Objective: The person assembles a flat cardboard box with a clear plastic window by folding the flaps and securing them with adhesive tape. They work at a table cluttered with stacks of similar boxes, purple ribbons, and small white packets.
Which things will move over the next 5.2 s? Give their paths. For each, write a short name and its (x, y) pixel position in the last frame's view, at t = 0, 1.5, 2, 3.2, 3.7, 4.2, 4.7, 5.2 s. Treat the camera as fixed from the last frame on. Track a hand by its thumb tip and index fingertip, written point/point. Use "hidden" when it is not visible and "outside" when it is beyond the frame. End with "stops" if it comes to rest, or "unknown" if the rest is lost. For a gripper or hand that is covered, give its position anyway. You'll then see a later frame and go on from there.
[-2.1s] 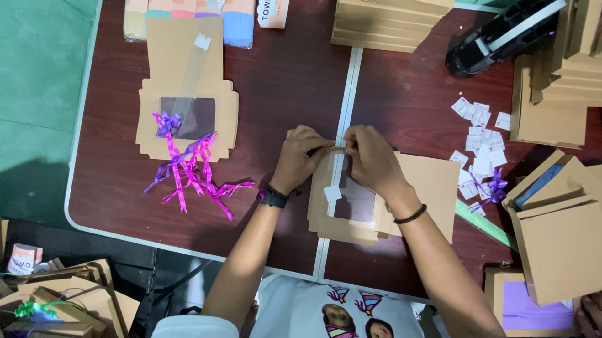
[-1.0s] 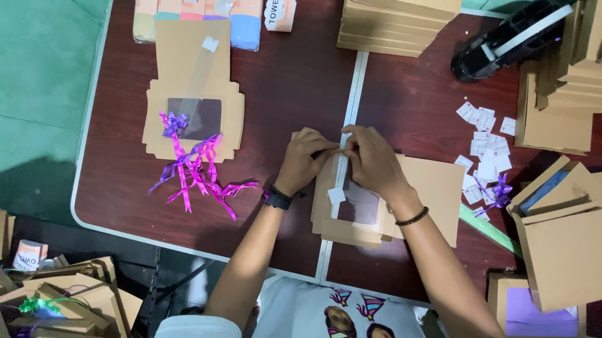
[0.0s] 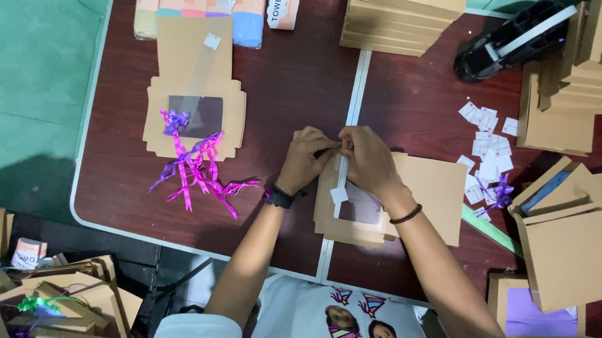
left hand: (334, 149)/(341, 146) (335, 148)/(341, 145) (336, 148)/(341, 146) (352, 153)/(352, 148) (352, 161)/(351, 158) (347, 164)/(347, 150) stops
right hand: (340, 148)/(340, 138) (346, 148)/(344, 138) (358, 150)/(358, 141) (389, 159)/(388, 146) (394, 157)/(388, 147) (383, 160)/(379, 153) (373, 167)/(375, 164) (373, 166)/(374, 163)

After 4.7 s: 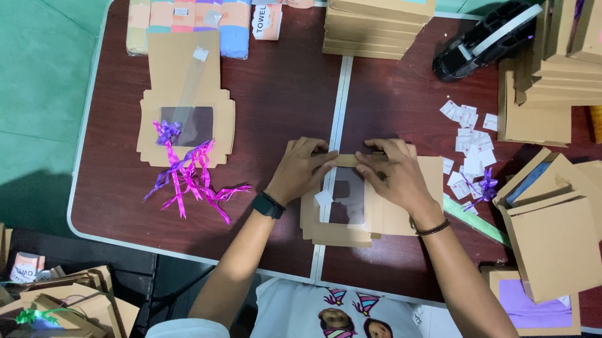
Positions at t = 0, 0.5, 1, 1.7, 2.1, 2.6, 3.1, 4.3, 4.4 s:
left hand: (333, 164)/(337, 154) (334, 164)/(334, 156) (332, 163)/(330, 152) (331, 161)/(333, 148) (329, 159)/(334, 152) (321, 163)/(331, 154) (326, 154)/(332, 155) (332, 169)/(331, 151) (332, 169)/(330, 151)
right hand: (359, 167)/(361, 163) (359, 166)/(361, 163) (363, 168)/(362, 156) (370, 160)/(365, 151) (371, 160)/(363, 150) (369, 167)/(364, 162) (368, 174)/(363, 168) (372, 169)/(367, 155) (370, 171)/(365, 148)

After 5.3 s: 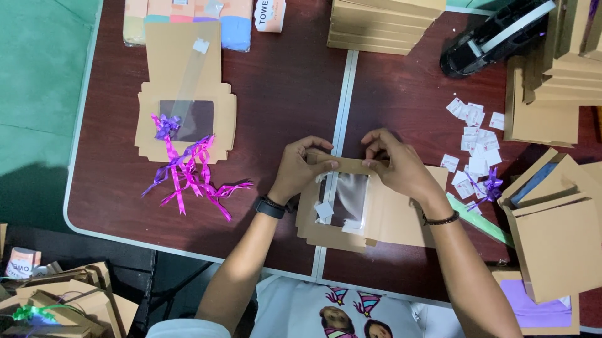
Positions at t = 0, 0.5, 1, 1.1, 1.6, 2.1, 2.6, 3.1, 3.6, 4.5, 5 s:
right hand: (368, 165)/(363, 144) (369, 165)/(361, 149) (365, 164)/(357, 144) (365, 161)/(357, 149) (362, 163)/(356, 151) (363, 166)/(355, 149) (359, 165)/(354, 157) (355, 167)/(351, 156) (351, 164)/(346, 152) (350, 163)/(345, 151) (353, 160)/(350, 152)

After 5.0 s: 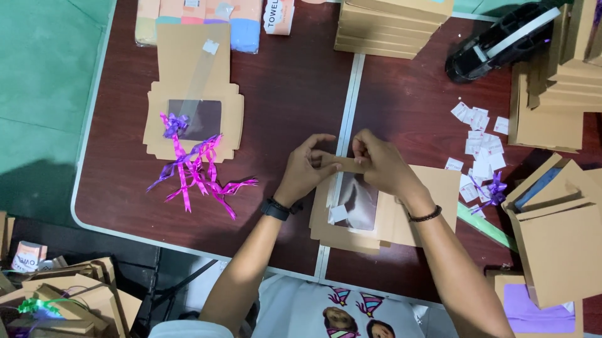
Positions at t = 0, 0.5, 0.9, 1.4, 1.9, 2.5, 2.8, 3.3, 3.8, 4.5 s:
left hand: (337, 167)/(335, 139) (339, 166)/(335, 137) (339, 168)/(334, 137) (336, 167)/(332, 136) (337, 168)/(332, 136) (338, 169)/(334, 136) (336, 167)/(331, 135) (333, 155)/(336, 144) (331, 153)/(333, 146) (325, 151)/(330, 154)
right hand: (358, 161)/(355, 154) (351, 161)/(343, 143) (351, 161)/(346, 148) (342, 161)/(339, 138) (342, 161)/(336, 139) (341, 160)/(335, 138) (339, 161)/(337, 136) (349, 165)/(344, 152) (350, 159)/(351, 151) (344, 168)/(349, 157)

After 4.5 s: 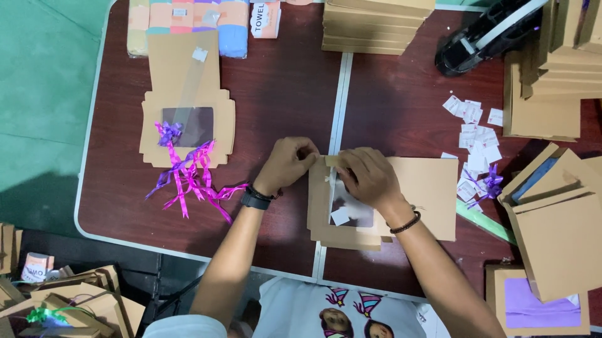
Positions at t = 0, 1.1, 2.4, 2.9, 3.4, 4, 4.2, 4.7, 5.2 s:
brown cardboard box blank with clear window: (380, 200) (382, 206) (385, 152) (388, 153) (384, 151) stops
left hand: (315, 153)/(320, 155) (323, 153)/(325, 157) (330, 101)/(334, 102) (332, 104)/(334, 103) (329, 99)/(330, 103) (327, 99)/(330, 104) (325, 99)/(329, 106) (326, 97)/(333, 94) (329, 95)/(337, 88)
right hand: (334, 168)/(339, 157) (340, 166)/(346, 153) (355, 109)/(356, 103) (357, 108)/(356, 102) (353, 107)/(356, 101) (367, 105)/(363, 101) (365, 105)/(361, 102) (374, 101)/(369, 98) (374, 101)/(370, 98)

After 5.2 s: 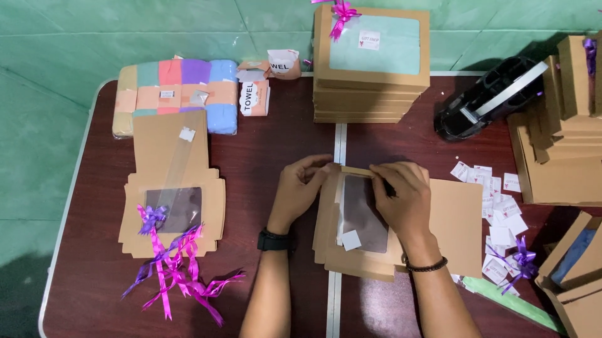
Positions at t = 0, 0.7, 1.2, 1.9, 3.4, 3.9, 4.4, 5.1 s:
brown cardboard box blank with clear window: (395, 225) (396, 225) (401, 218) (396, 214) (361, 249) (360, 248) (360, 247) (366, 236)
left hand: (326, 168)/(334, 159) (324, 169)/(331, 173) (332, 170)/(339, 181) (333, 188)/(340, 179) (336, 172)/(335, 165) (318, 189)/(315, 194) (345, 172)/(338, 185) (338, 163)/(337, 155)
right hand: (377, 171)/(371, 170) (375, 173)/(371, 170) (397, 167)/(393, 163) (414, 169)/(407, 147) (395, 179)/(395, 168) (394, 180)/(395, 172) (393, 178)/(393, 168) (404, 167)/(407, 159)

